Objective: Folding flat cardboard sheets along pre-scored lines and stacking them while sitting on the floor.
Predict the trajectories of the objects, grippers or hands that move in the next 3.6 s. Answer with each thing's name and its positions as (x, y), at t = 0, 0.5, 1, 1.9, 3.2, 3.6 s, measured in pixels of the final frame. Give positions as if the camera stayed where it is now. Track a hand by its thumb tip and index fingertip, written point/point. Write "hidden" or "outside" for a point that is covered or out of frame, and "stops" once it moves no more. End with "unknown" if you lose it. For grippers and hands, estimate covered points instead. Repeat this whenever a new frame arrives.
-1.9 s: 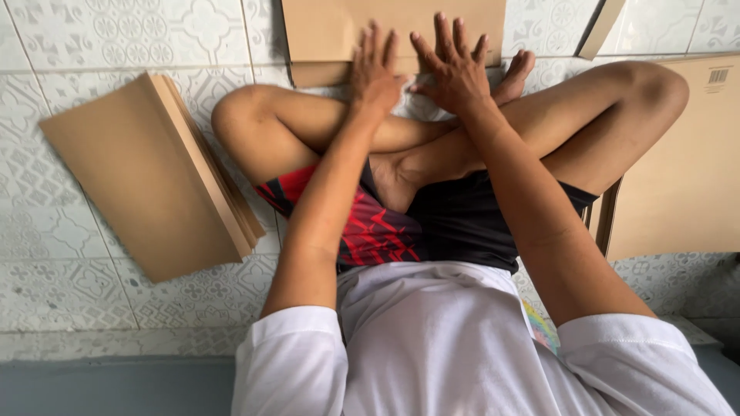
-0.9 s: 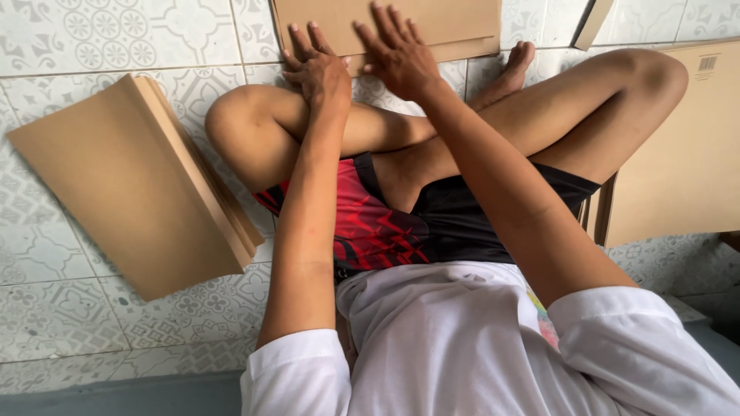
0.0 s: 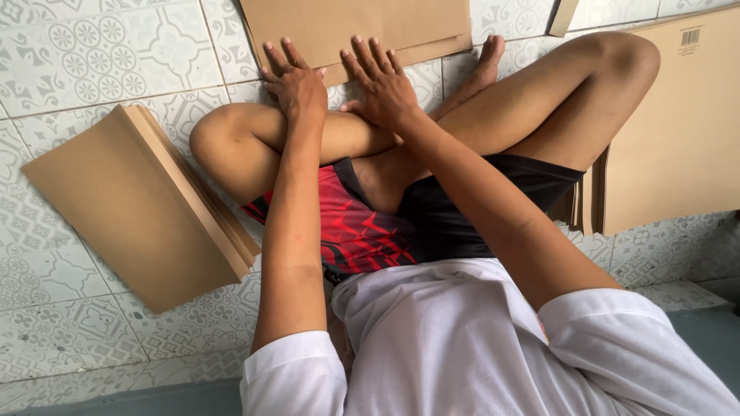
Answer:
folded brown cardboard sheet: (356, 28) (355, 38) (357, 27) (368, 1) (147, 249) (163, 240)
left hand: (321, 66)/(282, 41) (318, 65)/(280, 38) (311, 65)/(289, 39) outside (139, 303)/(125, 292) (138, 286)/(108, 289)
right hand: (339, 110)/(347, 48) (400, 79)/(440, 18) (426, 52)/outside (422, 30)/(447, 10) (216, 250)/(192, 204) (236, 256)/(221, 214)

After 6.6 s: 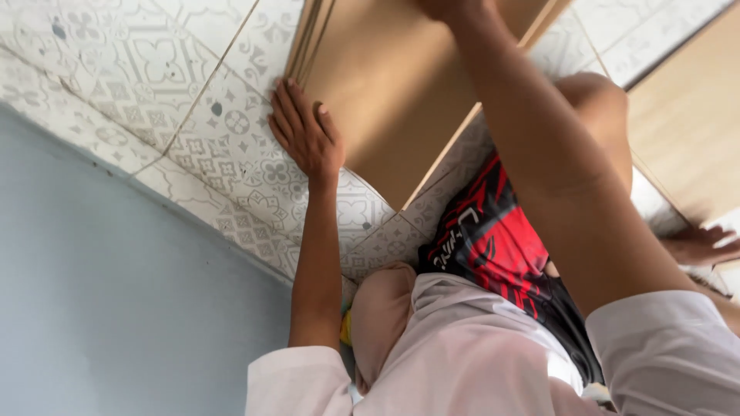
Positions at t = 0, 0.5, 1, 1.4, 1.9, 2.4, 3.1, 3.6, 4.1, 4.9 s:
folded brown cardboard sheet: (399, 81) (392, 57) (393, 39) (569, 115) stops
creased brown cardboard sheet: (694, 127) (694, 127) (694, 127) (694, 127) (716, 104) (727, 96) (729, 95) (700, 108) (713, 120) outside
left hand: (321, 112)/(291, 89) (307, 101)/(269, 76) (310, 85)/(292, 82) (535, 32)/outside (634, 51)/(640, 14) (640, 59)/(639, 27) (637, 70)/(653, 30) (636, 63)/(647, 31) (633, 67)/(638, 55) (730, 46)/(725, 40)

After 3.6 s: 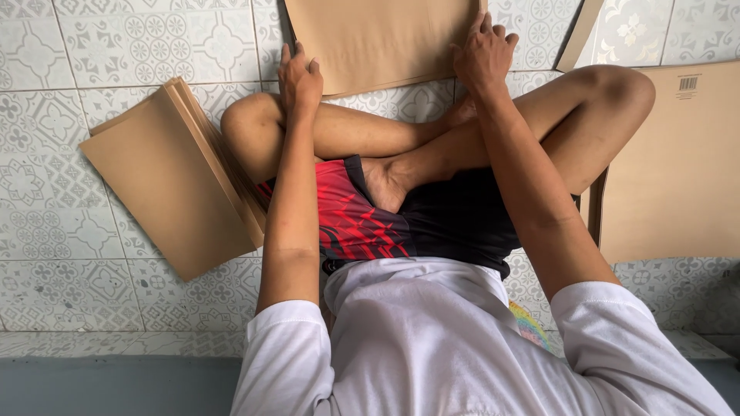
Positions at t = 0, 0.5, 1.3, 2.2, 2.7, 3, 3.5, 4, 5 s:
creased brown cardboard sheet: (385, 37) (388, 40) (387, 17) (394, 24) (395, 23) (401, 21) (395, 16) (404, 24) (385, 28)
left hand: (313, 63)/(299, 44) (312, 68)/(309, 59) (280, 39)/(277, 38) (304, 51)/(300, 58) (290, 41)/(290, 46) (320, 62)/(307, 46) (318, 60)/(286, 36) (323, 66)/(309, 30) (311, 35)/(310, 38)
right hand: (457, 46)/(486, 11) (480, 22)/(476, 13) outside (466, 44)/(467, 32) (479, 29)/(482, 22) (479, 31)/(483, 16) (478, 37)/outside (477, 38)/(483, 1) (383, 57)/(386, 2)

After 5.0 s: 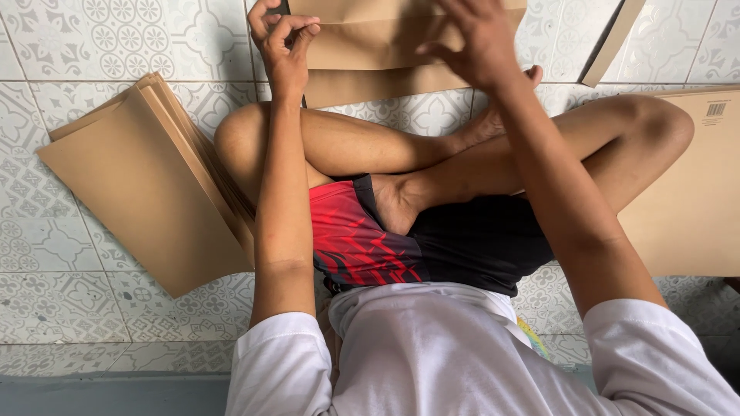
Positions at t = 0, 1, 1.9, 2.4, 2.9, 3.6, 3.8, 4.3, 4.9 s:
creased brown cardboard sheet: (405, 21) (392, 19) (389, 28) (397, 30) (391, 30) (396, 29) (395, 33) (396, 37) (398, 46)
left hand: (321, 24)/(319, 27) (329, 30)/(332, 26) (322, 34)/(325, 27) (318, 41)/(324, 38) (330, 45)/(333, 47) (340, 57)/(330, 46) (326, 46)/(342, 37) (350, 64)/(350, 43) (346, 68)/(350, 60)
right hand: (402, 53)/outside (335, 36)/(342, 22) unknown

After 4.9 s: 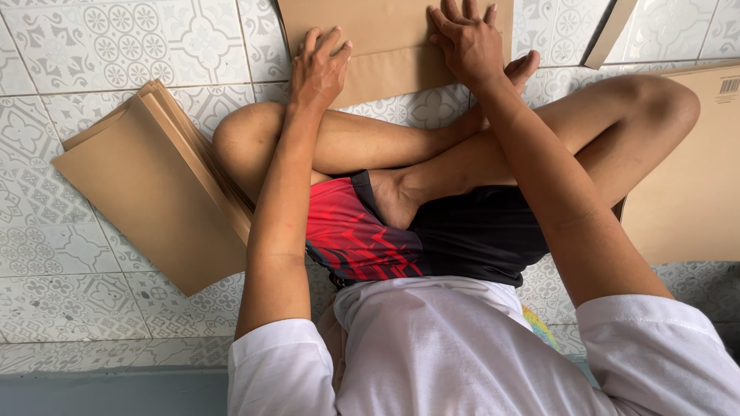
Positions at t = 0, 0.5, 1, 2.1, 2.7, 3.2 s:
creased brown cardboard sheet: (395, 32) (398, 28) (399, 32) (384, 33) (390, 28) (391, 11)
left hand: (342, 57)/(347, 48) (385, 45)/(388, 14) (374, 38)/(355, 7) (325, 49)/(295, 17) (323, 45)/(296, 12) (341, 55)/outside
right hand: (436, 35)/(433, 7) (431, 37)/(427, 6) (435, 30)/outside (371, 48)/(375, 6) (467, 20)/outside (482, 10)/outside

